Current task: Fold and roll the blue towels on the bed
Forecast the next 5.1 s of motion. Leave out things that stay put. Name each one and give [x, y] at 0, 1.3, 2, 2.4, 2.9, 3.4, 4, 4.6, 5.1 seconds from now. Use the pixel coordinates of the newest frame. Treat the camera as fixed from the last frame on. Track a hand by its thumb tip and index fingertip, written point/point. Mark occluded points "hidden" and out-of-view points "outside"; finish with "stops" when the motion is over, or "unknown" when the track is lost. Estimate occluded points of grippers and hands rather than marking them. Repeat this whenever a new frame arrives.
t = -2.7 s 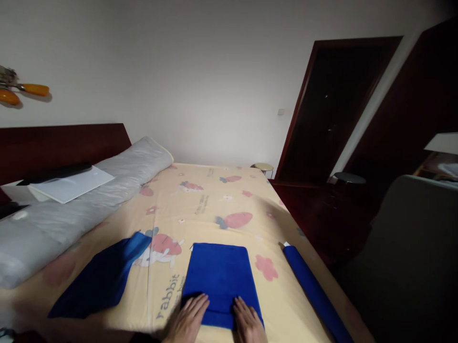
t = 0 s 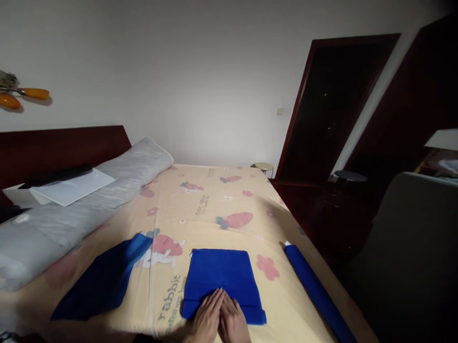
left hand: [213, 310]/[223, 293] [192, 313]/[205, 302] [208, 310]/[213, 294] [192, 311]/[208, 294] [194, 302]/[198, 285] [208, 314]/[220, 299] [188, 306]/[199, 294] [206, 309]/[212, 292] [214, 305]/[218, 288]
right hand: [221, 315]/[216, 295] [242, 318]/[236, 308] [231, 312]/[224, 294] [239, 307]/[235, 289] [245, 301]/[244, 285] [228, 318]/[217, 305] [248, 309]/[242, 304] [232, 307]/[227, 290] [218, 302]/[217, 288]

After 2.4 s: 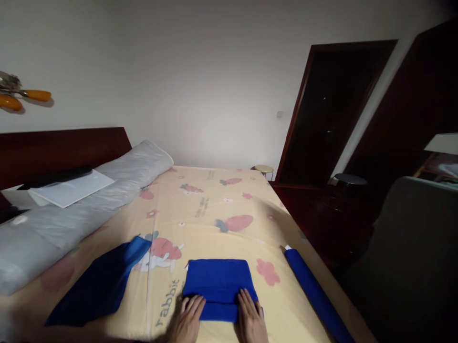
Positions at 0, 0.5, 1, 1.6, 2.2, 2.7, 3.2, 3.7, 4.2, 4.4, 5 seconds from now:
left hand: [191, 316]/[207, 298] [192, 307]/[197, 289] [207, 320]/[219, 304] [187, 311]/[198, 298] [204, 314]/[211, 297] [213, 310]/[218, 292] [214, 307]/[221, 291] [191, 299]/[196, 285] [198, 307]/[208, 298] [192, 306]/[206, 297] [212, 303]/[217, 287]
right hand: [239, 312]/[234, 293] [245, 306]/[243, 289] [227, 324]/[216, 310] [248, 314]/[241, 309] [231, 312]/[227, 295] [218, 307]/[216, 293] [222, 304]/[219, 291] [251, 301]/[247, 288] [240, 312]/[233, 301] [242, 312]/[235, 300] [222, 300]/[220, 285]

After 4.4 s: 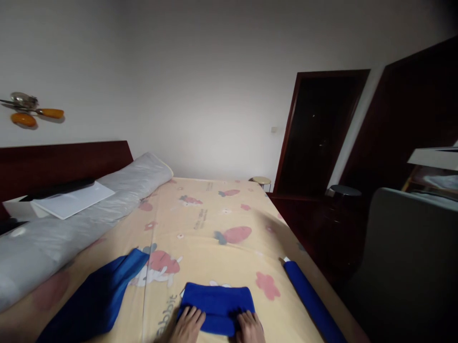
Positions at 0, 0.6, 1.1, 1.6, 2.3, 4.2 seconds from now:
royal blue towel: [218, 309] [218, 309] [218, 311] [217, 310] [216, 309] [227, 322]
left hand: [191, 326]/[205, 315] [212, 321]/[216, 303] [201, 314]/[209, 297] [205, 330]/[210, 305] [185, 314]/[194, 296] unknown
right hand: [243, 333]/[236, 319] [222, 318]/[220, 302] [227, 312]/[227, 295] [228, 331]/[224, 304] [242, 314]/[239, 293] [233, 320]/[230, 301]

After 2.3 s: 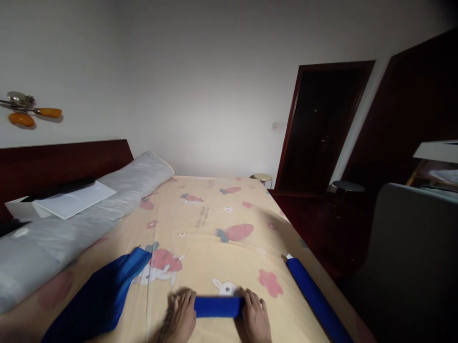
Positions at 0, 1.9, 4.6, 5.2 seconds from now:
royal blue towel: [218, 307] [228, 322] [305, 305] [305, 305]
lighter blue towel: [101, 294] [101, 294] [182, 306] [215, 302]
dark blue towel: hidden hidden [151, 303] [175, 314]
right hand: [245, 311]/[241, 290] [236, 319]/[233, 300] unknown

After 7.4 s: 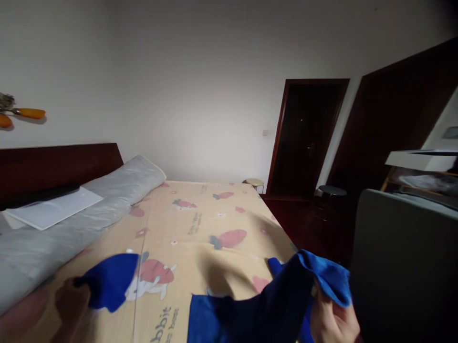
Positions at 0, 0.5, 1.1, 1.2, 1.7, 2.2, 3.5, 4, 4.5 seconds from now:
lighter blue towel: [272, 307] [258, 308] [256, 317] [237, 308] [196, 313] [210, 313] [183, 289] [188, 310] [199, 305]
right hand: [319, 287]/[325, 277] [288, 289]/[290, 279] [309, 291]/[304, 285] [302, 284]/[297, 279] [270, 309]/[273, 315] [203, 319]/[200, 297] [279, 278]/[277, 275] [288, 275]/[286, 272] [288, 319]/[284, 309]

